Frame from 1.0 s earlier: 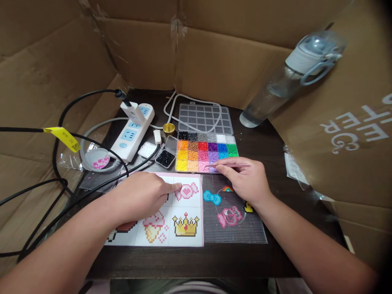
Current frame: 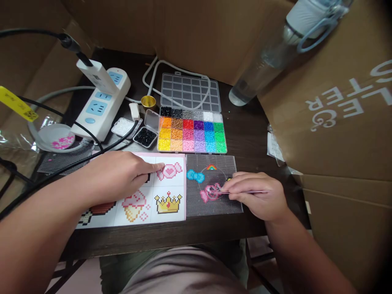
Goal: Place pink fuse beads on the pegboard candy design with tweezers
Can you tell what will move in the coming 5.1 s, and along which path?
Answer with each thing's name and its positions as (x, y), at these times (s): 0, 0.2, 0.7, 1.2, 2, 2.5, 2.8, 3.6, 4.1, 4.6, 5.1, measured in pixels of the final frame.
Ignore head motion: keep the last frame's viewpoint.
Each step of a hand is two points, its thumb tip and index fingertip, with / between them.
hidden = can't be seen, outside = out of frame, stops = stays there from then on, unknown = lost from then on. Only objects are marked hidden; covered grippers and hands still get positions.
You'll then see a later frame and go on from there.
pink tweezers: (241, 192) (240, 190) (235, 189) (234, 189) (235, 189) (235, 189) (235, 189) (246, 176) (227, 141) (211, 140) (208, 142)
right hand: (227, 194)/(228, 198) (225, 192)/(226, 197) (223, 192)/(222, 196) (222, 192)/(222, 195) (222, 191)/(222, 195) (223, 192)/(223, 195) (223, 192)/(223, 195) (235, 177)/(235, 178) (215, 139)/(214, 138) (198, 141)/(197, 141) (197, 141)/(196, 143)

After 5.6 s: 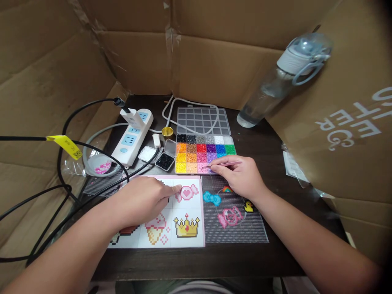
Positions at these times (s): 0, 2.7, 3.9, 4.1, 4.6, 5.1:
pink tweezers: (221, 166) (264, 224) (265, 226) (262, 189) (222, 161) (220, 164)
right hand: (211, 165)/(210, 166) (248, 222)/(247, 226) (252, 221)/(252, 225) (248, 189)/(248, 190) (210, 163)/(210, 163) (209, 165)/(208, 165)

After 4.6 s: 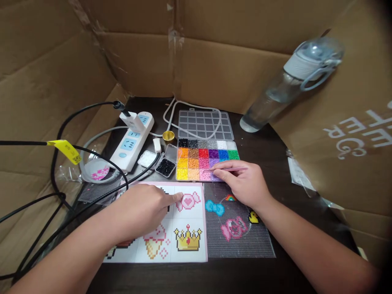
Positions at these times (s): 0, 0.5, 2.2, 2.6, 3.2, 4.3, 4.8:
pink tweezers: (226, 169) (224, 172) (266, 238) (266, 237) (266, 237) (266, 238) (276, 191)
right hand: (213, 171)/(213, 171) (212, 173)/(211, 173) (254, 234)/(253, 241) (252, 233)/(252, 240) (251, 233)/(252, 240) (252, 233)/(252, 239) (250, 189)/(250, 191)

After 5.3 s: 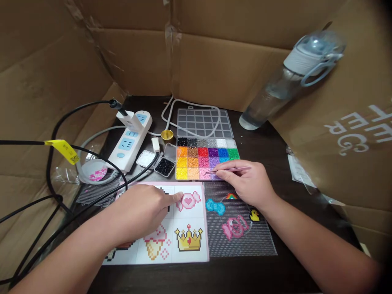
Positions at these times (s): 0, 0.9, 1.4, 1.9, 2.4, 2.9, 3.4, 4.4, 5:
pink tweezers: (228, 170) (227, 170) (319, 200) (279, 239) (273, 237) stops
right hand: (216, 171)/(215, 171) (216, 170)/(215, 170) (283, 193)/(293, 199) (260, 230)/(259, 241) (253, 230)/(252, 239) stops

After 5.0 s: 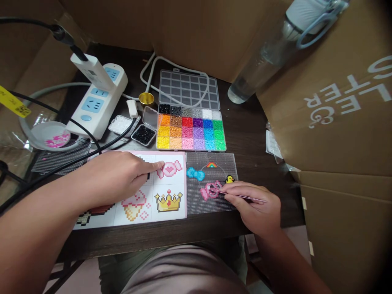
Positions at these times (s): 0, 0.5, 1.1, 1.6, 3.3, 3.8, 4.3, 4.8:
pink tweezers: (240, 195) (249, 197) (225, 133) (211, 137) (251, 195) (242, 197) stops
right hand: (226, 191)/(224, 197) (233, 194)/(234, 196) (211, 136)/(210, 135) (197, 139)/(196, 139) (235, 189)/(235, 195) (230, 193)/(227, 199) stops

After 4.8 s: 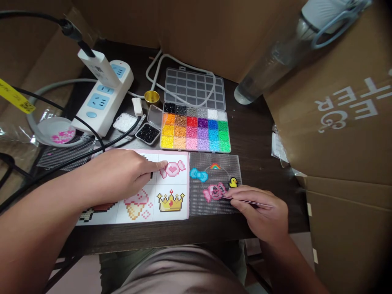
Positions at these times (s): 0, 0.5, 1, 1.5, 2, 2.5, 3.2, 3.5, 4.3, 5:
pink tweezers: (246, 201) (252, 200) (223, 134) (213, 137) (213, 137) (277, 150) (248, 204) stops
right hand: (232, 196)/(230, 202) (236, 194)/(237, 200) (209, 134)/(207, 133) (200, 138)/(199, 138) (200, 137)/(199, 139) (252, 149)/(256, 151) (234, 198)/(231, 204) stops

